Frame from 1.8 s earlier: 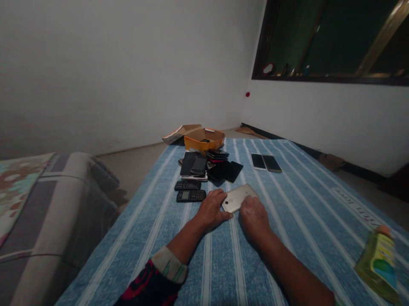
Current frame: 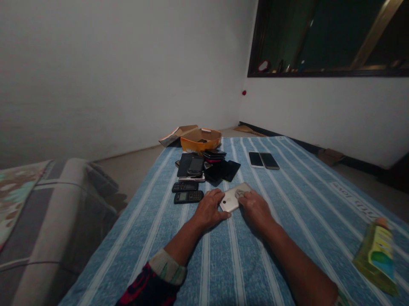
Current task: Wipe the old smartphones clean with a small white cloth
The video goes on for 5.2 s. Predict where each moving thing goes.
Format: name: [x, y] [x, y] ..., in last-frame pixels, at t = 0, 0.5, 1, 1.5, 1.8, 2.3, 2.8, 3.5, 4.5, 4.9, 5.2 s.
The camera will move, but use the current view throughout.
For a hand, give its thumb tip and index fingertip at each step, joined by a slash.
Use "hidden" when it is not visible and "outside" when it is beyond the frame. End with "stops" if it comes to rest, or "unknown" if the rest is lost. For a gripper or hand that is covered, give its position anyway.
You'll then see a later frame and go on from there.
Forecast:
small white cloth: [240, 195] [238, 195] [234, 197] [228, 201] [223, 203] [224, 203] [224, 203] [223, 204] [226, 200] [229, 198] [231, 196]
right hand: [243, 202]/[240, 204] [243, 203]/[238, 205] [241, 204]/[235, 207] [231, 210]/[231, 212] [226, 213]/[227, 214] [228, 212]/[227, 212] [229, 211]/[227, 214] [227, 212]/[223, 213] [230, 211]/[227, 211] [235, 209]/[231, 208] [237, 207]/[232, 206]

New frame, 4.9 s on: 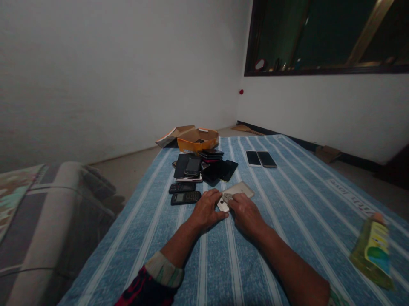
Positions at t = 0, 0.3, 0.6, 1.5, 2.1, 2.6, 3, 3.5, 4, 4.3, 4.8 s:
small white cloth: [227, 198] [229, 196] [224, 200] [231, 193] [221, 202] [228, 196] [227, 197] [223, 200] [226, 200] [227, 196] [237, 192]
right hand: [233, 209]/[229, 208] [234, 206]/[230, 206] [229, 211]/[226, 210] [237, 202]/[230, 198] [228, 213]/[219, 212] [234, 205]/[230, 208] [234, 204]/[225, 202] [229, 206]/[220, 201] [230, 203]/[224, 196] [233, 203]/[224, 201] [241, 202]/[234, 203]

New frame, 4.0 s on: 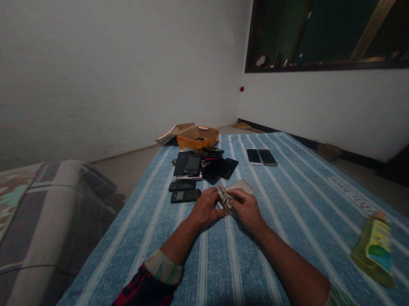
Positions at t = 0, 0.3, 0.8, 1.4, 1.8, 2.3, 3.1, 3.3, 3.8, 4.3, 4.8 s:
white-silver smartphone: [238, 189] [237, 189] [232, 196] [237, 189] [237, 190] [238, 187] [235, 180] [235, 182] [233, 181] [239, 182] [252, 184]
small white cloth: [226, 198] [227, 194] [237, 191] [230, 194] [223, 199] [228, 192] [216, 184] [215, 183] [213, 183] [220, 182] [230, 185]
left hand: [227, 211]/[227, 198] [227, 214]/[226, 197] [227, 214]/[224, 198] [227, 213]/[225, 199] [227, 209]/[225, 202] [226, 204]/[226, 199] [217, 193]/[219, 201] [217, 193]/[218, 202] [218, 191]/[219, 202] [223, 190]/[226, 200] [233, 188]/[231, 202]
right hand: [230, 201]/[224, 194] [233, 201]/[224, 199] [241, 200]/[234, 201] [235, 204]/[228, 205] [227, 208]/[219, 207] [234, 198]/[225, 196] [221, 193]/[210, 190] [220, 193]/[209, 190] [219, 193]/[206, 188] [228, 193]/[214, 184] [235, 195]/[227, 189]

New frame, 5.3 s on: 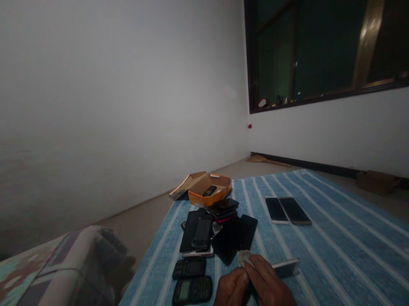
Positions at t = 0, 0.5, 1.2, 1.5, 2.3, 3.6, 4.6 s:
white-silver smartphone: [276, 269] [266, 270] [277, 266] [265, 270] [272, 268] [264, 270] [272, 269]
small white cloth: [243, 258] [266, 250] [248, 257] [267, 251] [283, 244] [266, 252] [288, 245]
left hand: [248, 274]/[255, 289] [250, 271]/[256, 287] [251, 269]/[257, 283] [248, 270]/[254, 274] [250, 269]/[256, 270] stops
right hand: [256, 278]/[244, 266] [287, 273]/[264, 256] [262, 283]/[248, 268] [287, 275]/[264, 255] [294, 264]/[276, 244] [282, 278]/[262, 259] [301, 261]/[286, 245]

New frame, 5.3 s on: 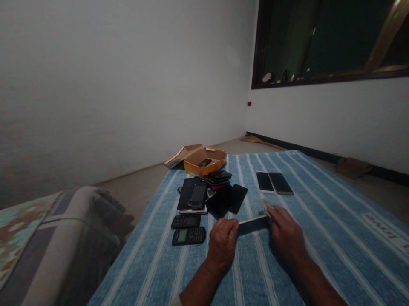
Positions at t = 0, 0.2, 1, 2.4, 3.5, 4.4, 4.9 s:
white-silver smartphone: [253, 224] [247, 226] [246, 226] [253, 224] [253, 223] [249, 220] [233, 220]
small white cloth: [267, 207] [250, 212] [247, 215] [264, 210] [273, 220] [263, 211] [234, 207]
left hand: [236, 224]/[241, 226] [237, 224]/[241, 227] [237, 225]/[242, 227] [237, 224]/[241, 226] [234, 223]/[238, 224] [235, 224]/[241, 223] [230, 219]/[236, 216]
right hand: [274, 218]/[263, 207] [260, 231]/[245, 217] [257, 228]/[242, 217] [273, 219]/[260, 209] [273, 221]/[265, 212] [271, 218]/[254, 203] [243, 226]/[226, 211]

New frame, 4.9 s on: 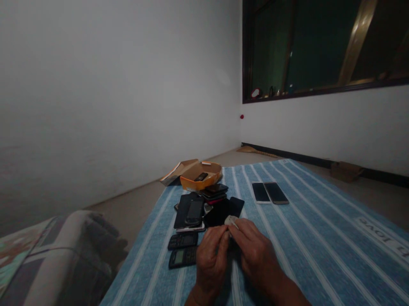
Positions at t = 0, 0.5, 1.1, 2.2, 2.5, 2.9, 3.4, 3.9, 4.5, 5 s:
small white cloth: [231, 222] [235, 219] [231, 218] [245, 235] [245, 234] [229, 220] [236, 217] [243, 222] [243, 238] [245, 238]
right hand: [240, 240]/[223, 226] [246, 234]/[228, 222] [242, 242]/[225, 226] [245, 232]/[235, 225] [248, 233]/[237, 223] [243, 244]/[227, 226] [249, 235]/[233, 219] [248, 226]/[240, 214] [243, 234]/[235, 230] [244, 235]/[237, 234]

